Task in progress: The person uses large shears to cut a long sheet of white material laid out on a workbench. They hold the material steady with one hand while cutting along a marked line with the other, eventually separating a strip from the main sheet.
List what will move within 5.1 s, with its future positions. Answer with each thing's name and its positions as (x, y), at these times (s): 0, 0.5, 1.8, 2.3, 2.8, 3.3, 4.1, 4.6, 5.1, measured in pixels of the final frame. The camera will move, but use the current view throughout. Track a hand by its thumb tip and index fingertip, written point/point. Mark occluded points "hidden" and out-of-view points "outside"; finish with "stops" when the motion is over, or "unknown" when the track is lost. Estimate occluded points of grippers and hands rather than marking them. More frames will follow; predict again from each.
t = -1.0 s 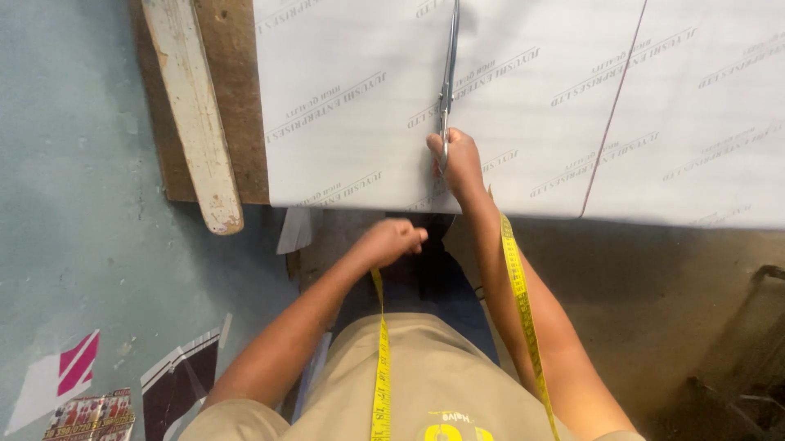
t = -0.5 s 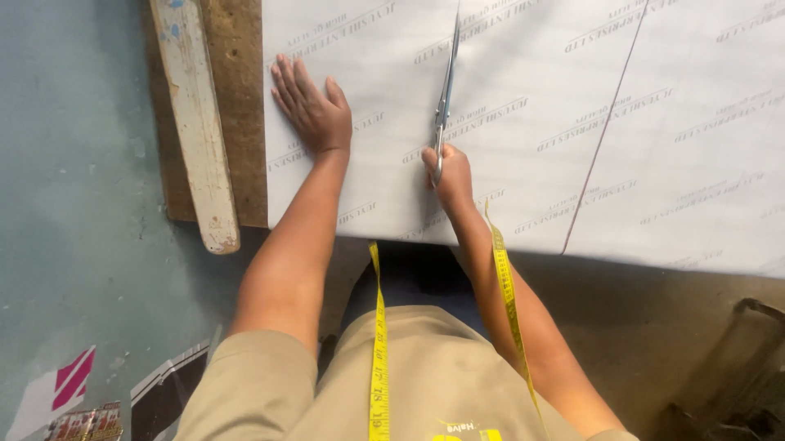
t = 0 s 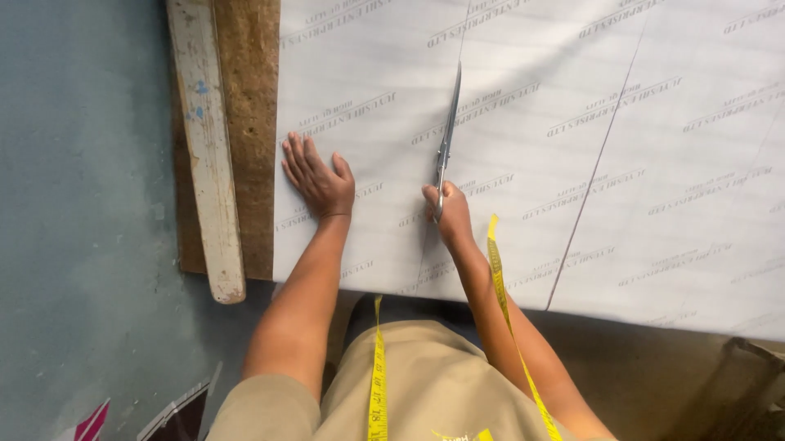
large metal shears: (444, 152) (447, 135) (463, 52) (467, 29) outside outside outside (509, 286) (669, 360)
left hand: (336, 155)/(308, 139) (336, 153)/(307, 136) (337, 154)/(308, 137) (336, 154)/(308, 137) (335, 153)/(308, 137) (335, 153)/(308, 136) (339, 153)/(311, 137) (339, 163)/(321, 148) (374, 291)/(364, 290)
right hand: (422, 188)/(427, 203) (427, 171)/(432, 188) (439, 92)/(443, 109) (444, 74)/(447, 88) (453, 36)/(456, 51) (459, 15)/(460, 26) (462, 6)/(463, 19) (493, 314)/(497, 323) (643, 339)/(634, 329)

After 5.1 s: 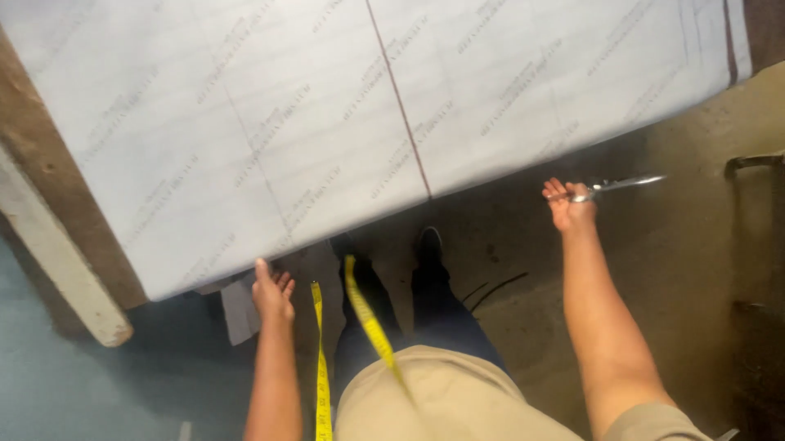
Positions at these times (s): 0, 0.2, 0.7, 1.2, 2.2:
large metal shears: (604, 187) (628, 150) (627, 135) (621, 230) (640, 399)
large white printed sheet: (380, 86) (392, 101) (395, 104) (381, 145) (415, 260)
left hand: (258, 260)/(266, 271) (262, 228)/(269, 237) (268, 239)/(270, 259) (305, 329)/(309, 338) outside
right hand: (568, 182)/(560, 180) (593, 138)/(584, 143) (589, 138)/(600, 147) (584, 237)/(594, 238) (611, 411)/(612, 414)

